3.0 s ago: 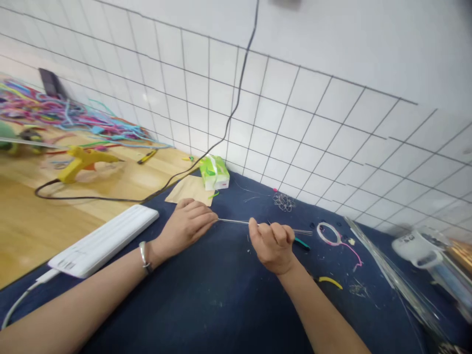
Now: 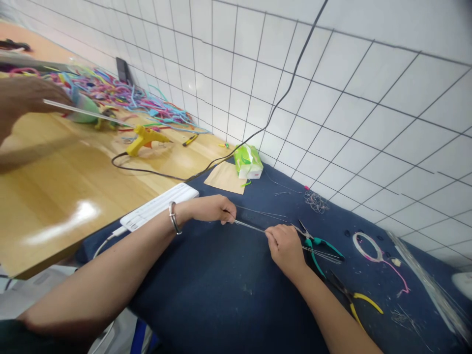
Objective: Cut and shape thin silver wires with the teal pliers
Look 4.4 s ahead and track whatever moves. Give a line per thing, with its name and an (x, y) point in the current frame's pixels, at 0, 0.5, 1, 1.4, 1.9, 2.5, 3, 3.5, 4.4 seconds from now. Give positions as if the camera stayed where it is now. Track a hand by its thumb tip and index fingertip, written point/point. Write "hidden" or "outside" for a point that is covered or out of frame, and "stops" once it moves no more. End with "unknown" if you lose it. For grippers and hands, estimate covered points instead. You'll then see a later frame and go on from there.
bundle of thin silver wires: (284, 238) (282, 239) (285, 238) (283, 229) (283, 231) (291, 229) (289, 234) (290, 236) (310, 230)
left hand: (232, 219)/(232, 224) (246, 216)/(243, 222) (256, 220)/(254, 223) (260, 233)/(260, 236) (261, 236)/(258, 237) (254, 206)/(256, 209) (253, 205)/(258, 210) (247, 191)/(251, 187) (273, 227)/(273, 233)
right hand: (271, 233)/(267, 236) (269, 235)/(265, 237) (272, 232)/(268, 233) (278, 229)/(274, 229) (274, 231)/(271, 230) (283, 227)/(278, 226) (279, 231)/(275, 229) (276, 234)/(271, 232) (288, 230)/(283, 228)

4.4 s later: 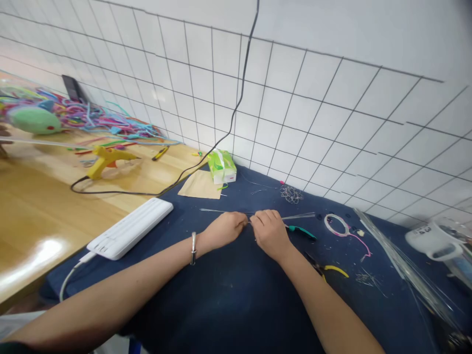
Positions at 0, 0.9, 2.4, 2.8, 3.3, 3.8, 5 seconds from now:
bundle of thin silver wires: (277, 218) (284, 204) (291, 216) (289, 217) (287, 215) (277, 220) (284, 219)
teal-handled pliers: (294, 229) (293, 229) (281, 247) (280, 247) stops
left hand: (244, 222)/(246, 228) (270, 219)/(269, 226) (269, 231)/(269, 239) (266, 234)/(268, 240) (267, 230)/(268, 238) (264, 220)/(268, 235) (267, 232)/(270, 241)
right hand: (256, 222)/(253, 221) (298, 243)/(298, 224) (280, 265)/(276, 237) (277, 263)/(274, 239) (272, 258)/(272, 246) (271, 256)/(273, 245) (274, 259)/(275, 242)

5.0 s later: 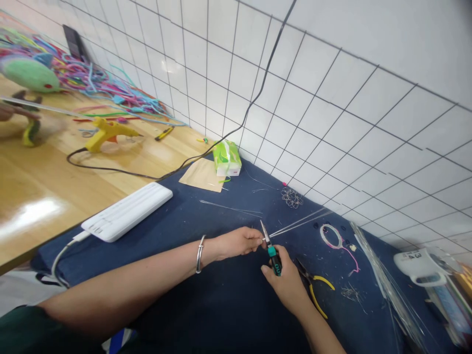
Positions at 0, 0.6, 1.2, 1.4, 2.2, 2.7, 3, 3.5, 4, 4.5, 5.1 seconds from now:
bundle of thin silver wires: (284, 229) (271, 182) (262, 190) (263, 185) (252, 180) (258, 185) (268, 212) (265, 214) (273, 228) (278, 231) (279, 233)
left hand: (266, 241)/(266, 249) (247, 218)/(250, 220) (237, 221)/(240, 225) (237, 222)/(240, 225) (240, 221)/(239, 225) (248, 224)/(249, 225) (264, 229)/(265, 229) (257, 231)/(258, 233) (258, 244)/(258, 245) (258, 250)/(257, 252) (259, 252)/(255, 256)
right hand: (268, 267)/(271, 249) (269, 267)/(274, 247) (269, 270)/(273, 248) (269, 271)/(272, 248) (268, 273)/(271, 249) (270, 273)/(273, 249) (274, 268)/(277, 247) (271, 268)/(273, 246) (267, 271)/(270, 247) (265, 270)/(265, 259) (264, 273)/(264, 263)

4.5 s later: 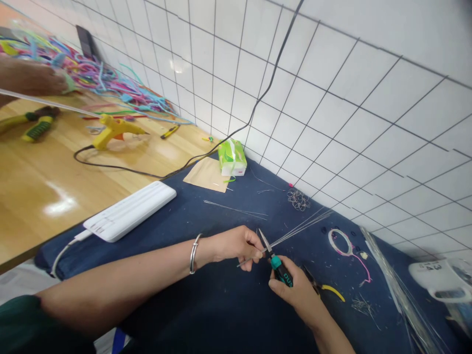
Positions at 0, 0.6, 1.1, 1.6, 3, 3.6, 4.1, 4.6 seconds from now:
right hand: (270, 280)/(271, 267) (269, 284)/(270, 271) (267, 286)/(270, 277) (269, 283)/(270, 271) (272, 289)/(270, 272) (269, 281)/(268, 264) stops

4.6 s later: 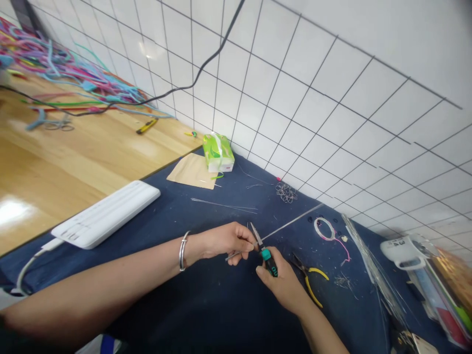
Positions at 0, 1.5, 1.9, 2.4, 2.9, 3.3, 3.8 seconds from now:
right hand: (260, 267)/(261, 255) (262, 272)/(261, 261) (260, 271)/(261, 263) (261, 271)/(263, 265) (261, 271)/(261, 261) (260, 272)/(261, 262) (260, 271)/(264, 265)

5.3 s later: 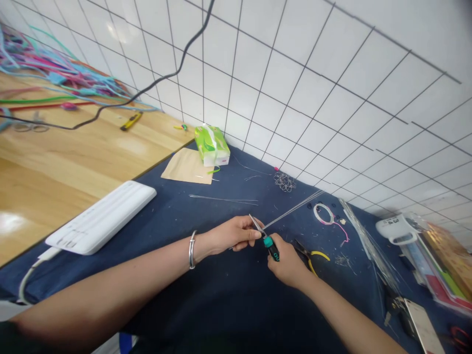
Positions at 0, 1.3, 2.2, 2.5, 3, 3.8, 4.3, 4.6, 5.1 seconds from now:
teal-handled pliers: (268, 242) (272, 238) (273, 239) (272, 239) (284, 246) (269, 244) stops
left hand: (262, 234)/(263, 230) (262, 232)/(264, 234) (260, 230)/(258, 241) (258, 226)/(256, 237) (251, 229)/(247, 233) (261, 232)/(259, 239) (260, 235)/(259, 240) (259, 232)/(255, 238) (262, 232)/(263, 232)
right hand: (272, 257)/(269, 250) (267, 251)/(269, 245) (269, 253)/(271, 248) (267, 253)/(269, 249) (278, 260)/(279, 256) (267, 258)/(267, 252) stops

